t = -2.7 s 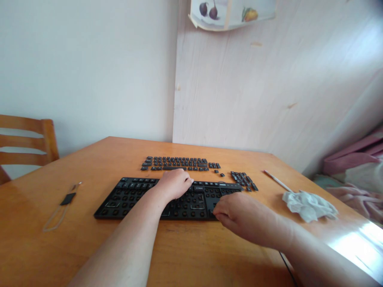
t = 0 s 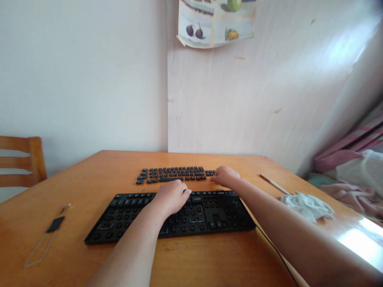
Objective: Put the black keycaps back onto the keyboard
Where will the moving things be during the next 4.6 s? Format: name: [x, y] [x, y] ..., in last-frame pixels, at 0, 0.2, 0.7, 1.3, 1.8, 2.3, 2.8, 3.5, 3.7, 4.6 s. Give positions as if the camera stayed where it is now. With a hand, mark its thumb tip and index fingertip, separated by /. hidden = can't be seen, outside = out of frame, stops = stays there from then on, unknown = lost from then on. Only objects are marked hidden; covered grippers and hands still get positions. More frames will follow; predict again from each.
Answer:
black keycap: [213, 179] [213, 179] [213, 179] [212, 177] [212, 188] [212, 189] [211, 188] [214, 194] [218, 204] [217, 215]
left hand: [192, 190]/[186, 198] [192, 191]/[186, 199] [192, 191]/[186, 199] [193, 184]/[192, 187] [212, 185]/[215, 187] [209, 189]/[210, 186] [210, 186]/[208, 186] [214, 188]/[211, 191] [210, 187]/[207, 190] [211, 199]/[209, 204]
right hand: [213, 178]/[217, 180] [217, 178]/[215, 177] [215, 181]/[212, 180] [212, 178]/[213, 180] [214, 191]/[211, 190] [214, 194]/[214, 195] [215, 194]/[213, 190] [218, 198]/[217, 199] [220, 207]/[220, 207] [222, 219]/[223, 220]

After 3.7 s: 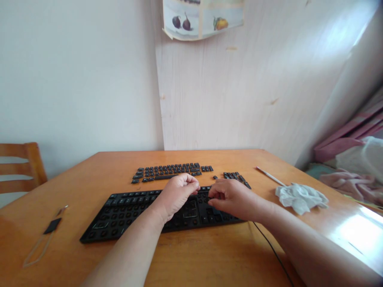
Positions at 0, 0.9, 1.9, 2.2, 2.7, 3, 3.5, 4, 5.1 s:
black keycap: [210, 199] [210, 209] [209, 210] [209, 209] [209, 210] [210, 209] [209, 209] hidden [210, 211]
left hand: [201, 183]/[199, 186] [204, 195]/[202, 199] [209, 209]/[209, 211] [209, 209]/[208, 211] [209, 208]/[208, 211] [209, 208]/[208, 211] [209, 209]/[207, 211] [208, 209]/[208, 210] [198, 198]/[199, 201]
right hand: [212, 202]/[212, 202] [215, 213]/[216, 214] [217, 210]/[215, 216] [216, 210]/[215, 216] [216, 210]/[215, 217] [216, 210]/[215, 216] [214, 210]/[213, 216] [217, 215]/[218, 220] [223, 220]/[224, 230]

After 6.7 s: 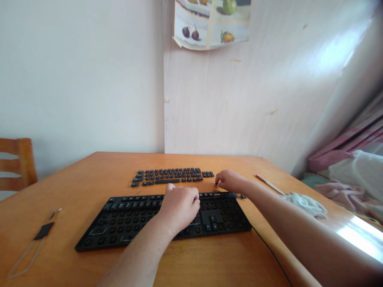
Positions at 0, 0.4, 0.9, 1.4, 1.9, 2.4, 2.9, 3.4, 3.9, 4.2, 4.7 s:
black keycap: [217, 183] [218, 182] [225, 221] [223, 224] stops
left hand: [198, 199]/[196, 205] [198, 199]/[196, 205] [200, 200]/[197, 205] [200, 200]/[196, 205] [199, 199]/[196, 205] [198, 198]/[195, 204] [198, 198]/[195, 204] [200, 199]/[197, 205] [201, 200]/[202, 199] [203, 204]/[204, 195] [208, 215]/[205, 189]
right hand: [220, 185]/[217, 184] [220, 185]/[218, 185] [229, 226]/[226, 224] [229, 228]/[228, 229] [228, 227]/[228, 230] [230, 227]/[228, 232] [227, 226]/[231, 236] [240, 194]/[235, 199] [255, 178]/[254, 184] [254, 181]/[252, 187] [243, 203]/[256, 211]

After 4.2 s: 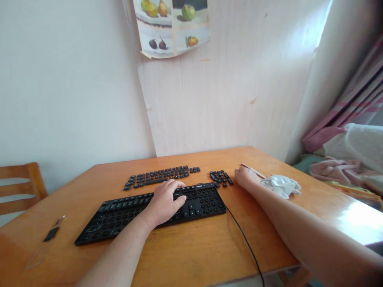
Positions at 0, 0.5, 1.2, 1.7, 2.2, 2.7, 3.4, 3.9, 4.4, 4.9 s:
left hand: [183, 197]/[185, 189] [189, 206]/[187, 184] [190, 205]/[185, 180] [187, 196]/[181, 178] [177, 174]/[176, 168] [185, 171]/[186, 170] [188, 169]/[189, 168] [190, 168]/[190, 168] [189, 166]/[190, 166] [190, 169]/[190, 167]
right hand: [237, 170]/[238, 176] [220, 191]/[232, 196] [219, 202]/[232, 208] [220, 203]/[230, 208] [214, 202]/[223, 206] [213, 200]/[222, 205] [214, 198]/[222, 203] stops

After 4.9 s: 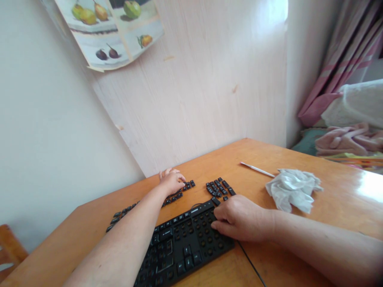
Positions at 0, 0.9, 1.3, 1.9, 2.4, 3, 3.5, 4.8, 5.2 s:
black keycap: [184, 184] [179, 179] [171, 212] [175, 225] [175, 225] [177, 226] stops
left hand: [184, 185]/[185, 183] [178, 182]/[177, 180] [170, 214]/[171, 212] [175, 229]/[177, 225] [174, 230]/[175, 226] [175, 230]/[176, 227] [176, 229]/[176, 229] [172, 229]/[178, 228] [169, 235]/[180, 233]

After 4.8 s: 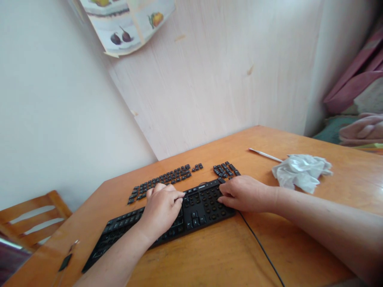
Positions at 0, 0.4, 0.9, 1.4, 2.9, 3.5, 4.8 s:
black keycap: [197, 166] [197, 166] [197, 166] [197, 166] [197, 166] [196, 165] [189, 164]
left hand: [181, 198]/[187, 199] [179, 203]/[188, 203] [180, 198]/[186, 198] [188, 168]/[189, 170] [196, 165]/[196, 166] [195, 166]/[195, 165] [188, 165]/[187, 165]

